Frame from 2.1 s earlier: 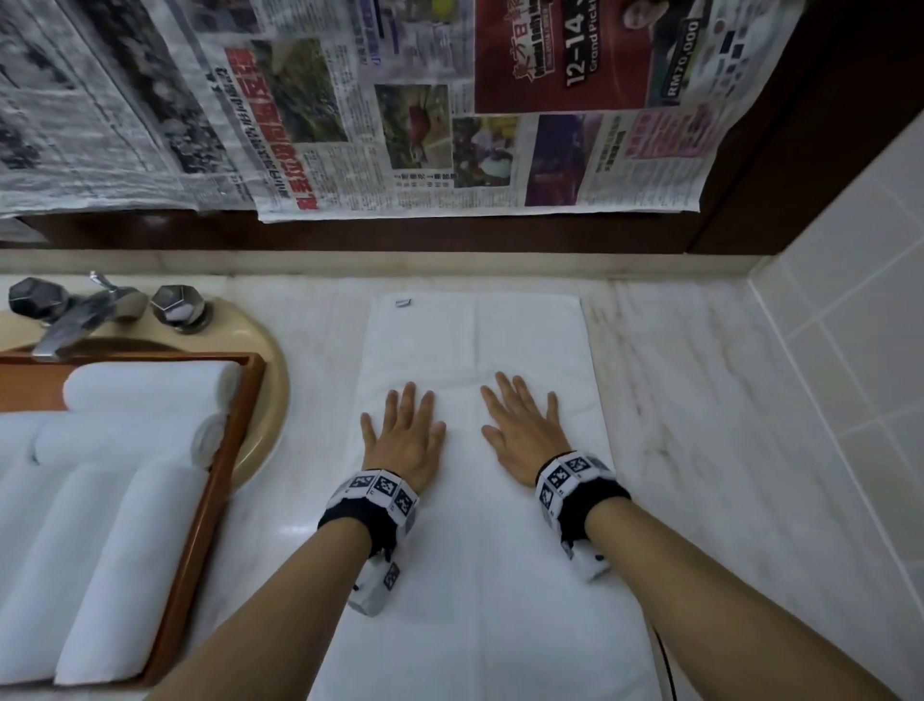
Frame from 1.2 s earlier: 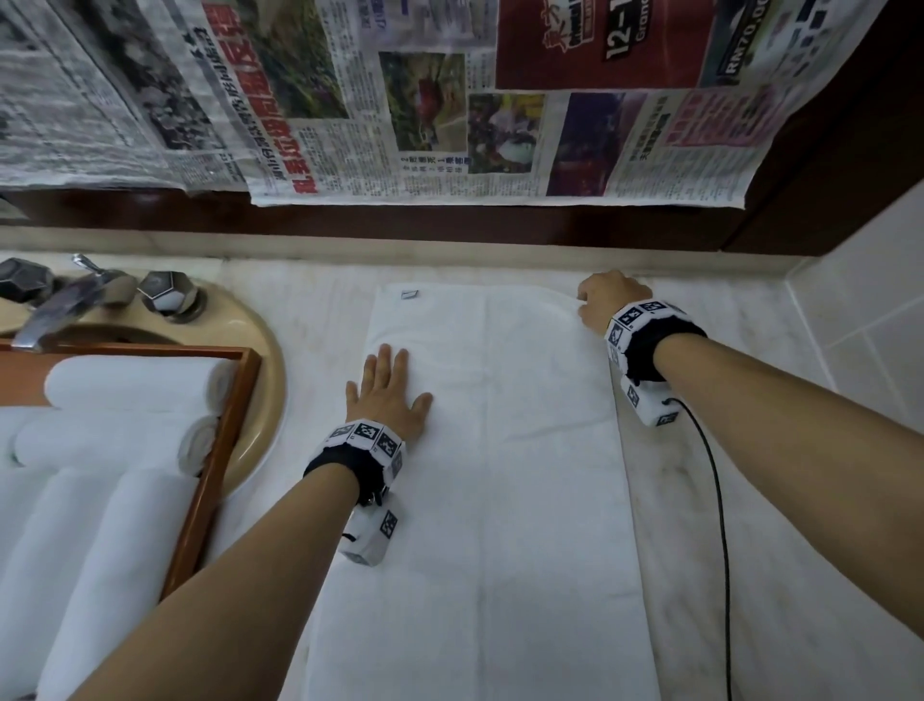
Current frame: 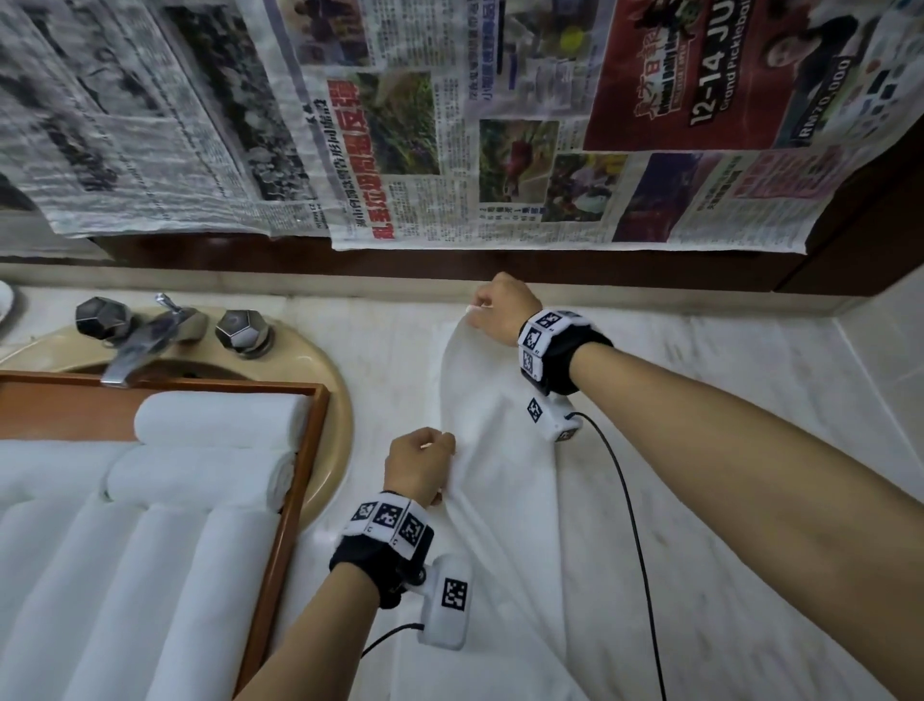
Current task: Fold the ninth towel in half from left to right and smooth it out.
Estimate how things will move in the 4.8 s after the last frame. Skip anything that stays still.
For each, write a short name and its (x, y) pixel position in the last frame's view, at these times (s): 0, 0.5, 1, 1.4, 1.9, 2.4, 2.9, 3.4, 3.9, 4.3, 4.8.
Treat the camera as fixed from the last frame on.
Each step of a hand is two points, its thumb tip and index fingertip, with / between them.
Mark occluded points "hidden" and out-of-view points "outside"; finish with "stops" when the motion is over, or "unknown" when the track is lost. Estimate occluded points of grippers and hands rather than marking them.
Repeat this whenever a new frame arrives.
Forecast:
white towel: (502, 484) (494, 491) (494, 484) (491, 482) (489, 507) (488, 530) (490, 550) (489, 566) (489, 585) stops
left hand: (445, 442)/(453, 455) (430, 412)/(432, 425) (425, 422)/(426, 436) (436, 418)/(423, 437) (433, 421)/(422, 436) (516, 676)/(544, 655) (498, 696)/(519, 683) outside outside outside outside
right hand: (471, 312)/(475, 317) (474, 325)/(471, 323) (455, 332)/(457, 314) (462, 366)/(453, 329) (518, 489)/(502, 462) (541, 640)/(529, 521) (548, 637)/(539, 561) (542, 675)/(545, 587) outside/(549, 594) outside outside

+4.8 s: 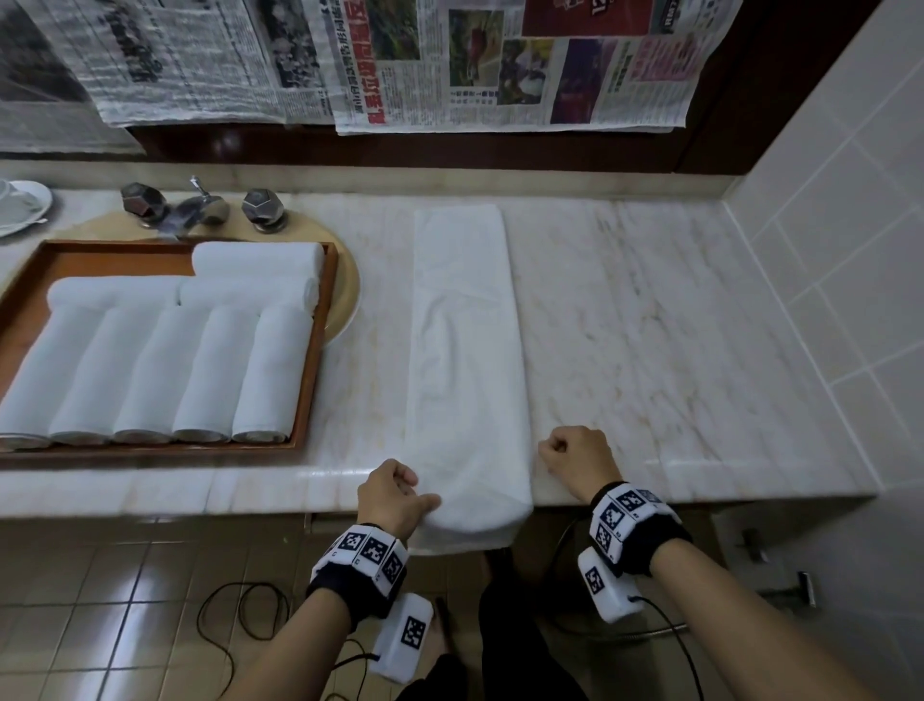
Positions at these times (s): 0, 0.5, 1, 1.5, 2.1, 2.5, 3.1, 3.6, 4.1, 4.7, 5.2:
white towel: (468, 358) (468, 357) (463, 357) (463, 356) (462, 354) (461, 353) (462, 348) (462, 349) (465, 328) (467, 338) (467, 338)
left hand: (436, 498)/(413, 485) (417, 475)/(411, 484) (412, 469)/(395, 460) (415, 430)/(393, 422) (418, 388)/(398, 382) (412, 349)/(394, 342) (464, 300)/(443, 275) (447, 273)/(428, 258) (443, 279)/(436, 251) (414, 332)/(397, 308) (428, 397)/(415, 362)
right hand: (543, 443)/(553, 465) (515, 471)/(537, 463) (518, 476)/(517, 460) (503, 445)/(510, 435) (505, 389)/(507, 382) (504, 345)/(503, 342) (495, 327)/(492, 286) (493, 328)/(495, 287) (486, 283)/(500, 256) (522, 345)/(544, 317) (489, 408)/(504, 366)

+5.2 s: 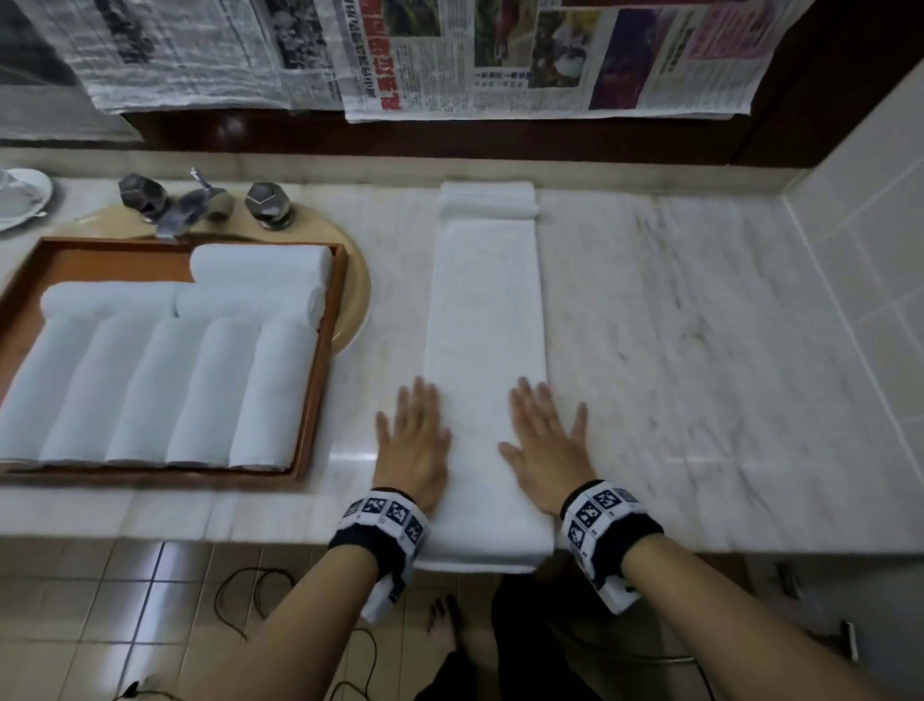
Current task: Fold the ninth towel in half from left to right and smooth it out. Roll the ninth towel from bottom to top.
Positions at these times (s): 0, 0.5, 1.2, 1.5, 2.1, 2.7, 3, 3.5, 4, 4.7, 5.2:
white towel: (487, 351) (487, 353) (484, 356) (486, 357) (482, 354) (479, 351) (485, 345) (481, 326) stops
left hand: (440, 425)/(426, 384) (426, 445)/(421, 430) (426, 443)/(421, 437) (423, 448)/(421, 449) (419, 444)/(418, 453) (488, 389)/(476, 351) (449, 382)/(435, 345) (456, 324)/(454, 288) (446, 406)/(434, 367) (451, 483)/(441, 430) (451, 435)/(435, 396)
right hand: (506, 439)/(524, 391) (450, 411)/(426, 409) (432, 394)/(425, 404) (439, 382)/(428, 388) (433, 370)/(423, 382) (496, 393)/(512, 354) (499, 397)/(515, 356) (502, 329)/(510, 293) (514, 411)/(533, 365) (490, 489)/(513, 433) (496, 456)/(513, 406)

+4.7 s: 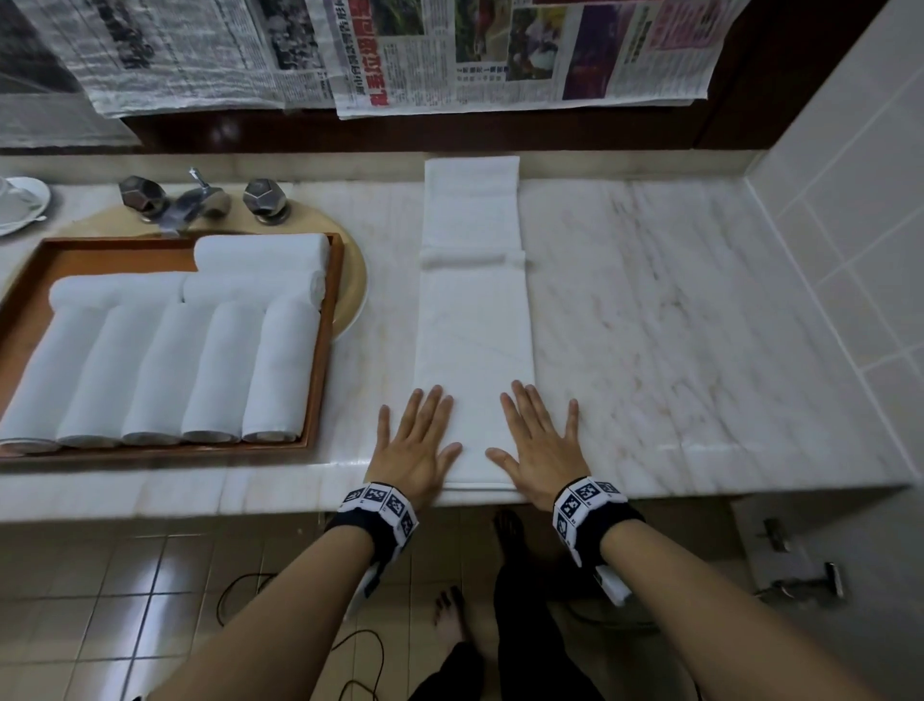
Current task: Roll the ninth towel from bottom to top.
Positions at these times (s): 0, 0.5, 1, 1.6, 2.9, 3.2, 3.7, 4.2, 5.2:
left hand: (455, 441)/(442, 397) (453, 399)/(435, 366) (491, 348)/(483, 316) (471, 392)/(459, 353) (438, 461)/(439, 451) (435, 452)/(437, 452) (452, 461)/(444, 459) (444, 449)/(443, 438) (449, 444)/(436, 447)
right hand: (492, 446)/(510, 397) (496, 418)/(509, 372) (489, 412)/(505, 343) (500, 405)/(515, 363) (545, 451)/(538, 450) (544, 443)/(539, 447) (523, 456)/(528, 453) (534, 443)/(530, 438) (524, 436)/(519, 427)

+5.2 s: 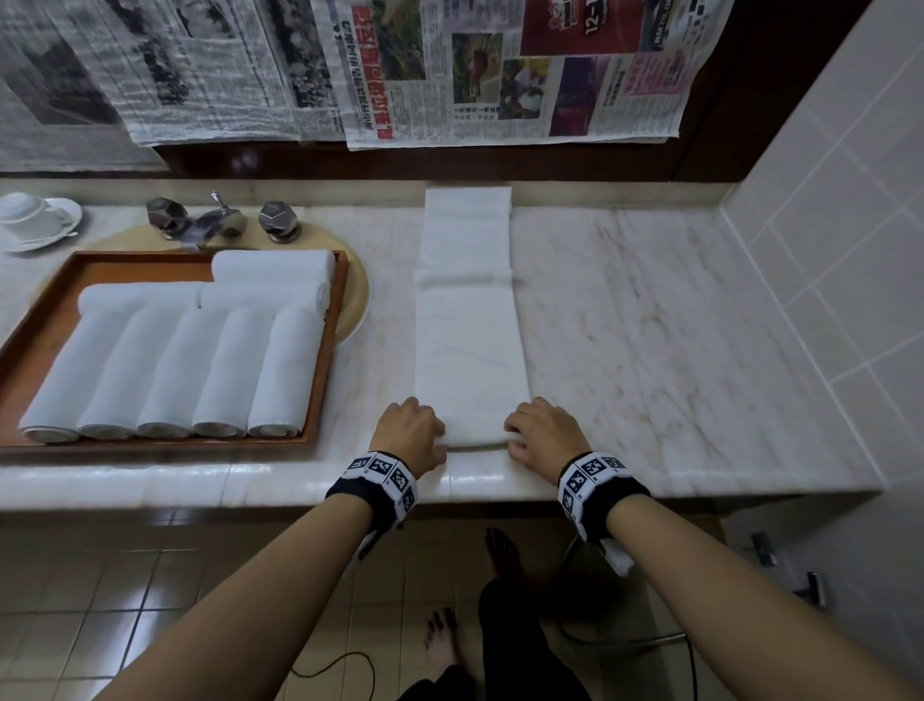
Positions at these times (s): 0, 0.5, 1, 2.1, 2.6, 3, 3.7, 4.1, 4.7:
left hand: (440, 442)/(428, 445) (439, 434)/(439, 430) (449, 442)/(445, 425) (469, 444)/(445, 436) (459, 441)/(449, 427) (464, 423)/(464, 423) (458, 419)/(463, 420) (456, 427)/(466, 427) (462, 426)/(470, 419)
right hand: (511, 435)/(507, 428) (518, 428)/(517, 430) (509, 438)/(503, 428) (494, 450)/(500, 430) (496, 445)/(497, 428) (507, 431)/(498, 418) (498, 434)/(486, 408) (497, 414)/(486, 404) (507, 419)/(490, 405)

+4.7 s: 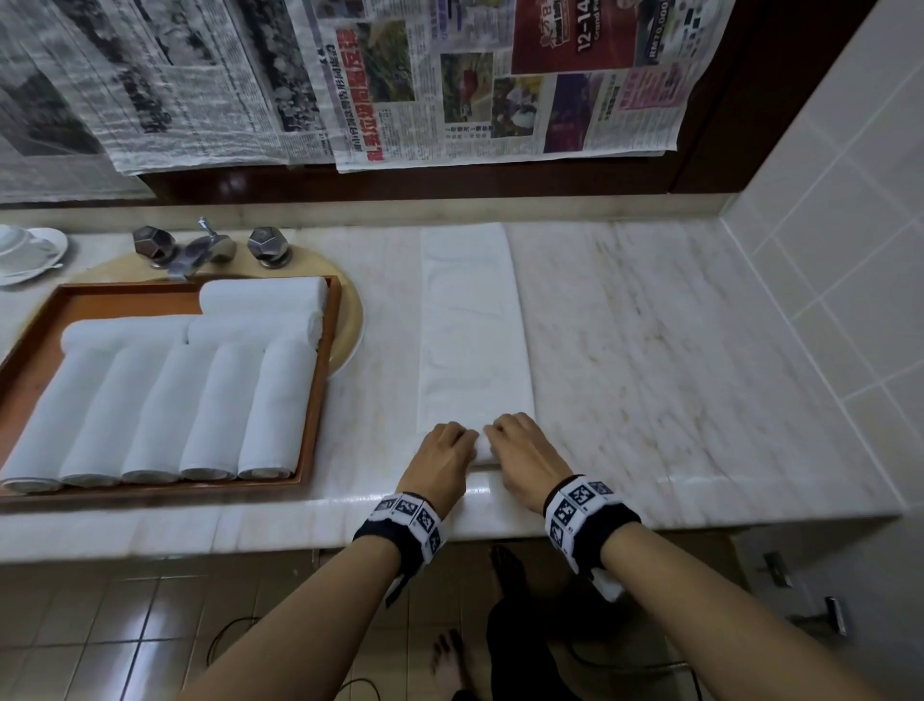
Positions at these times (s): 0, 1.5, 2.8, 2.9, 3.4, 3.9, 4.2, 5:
white towel: (475, 347) (475, 369) (474, 381) (474, 379) (479, 390) (481, 405) (481, 400) (484, 424)
left hand: (462, 459)/(470, 452) (458, 483)/(480, 446) (474, 434)/(479, 432) (474, 426)/(480, 424) (462, 447)/(478, 424) (462, 472)/(480, 439) (462, 446)/(479, 419) (456, 479)/(480, 433)
right hand: (509, 451)/(490, 436) (506, 450)/(489, 426) (508, 457)/(495, 433) (519, 462)/(496, 432) (512, 463)/(498, 434) (506, 442)/(498, 427) (513, 446)/(498, 427) (509, 430)/(493, 413)

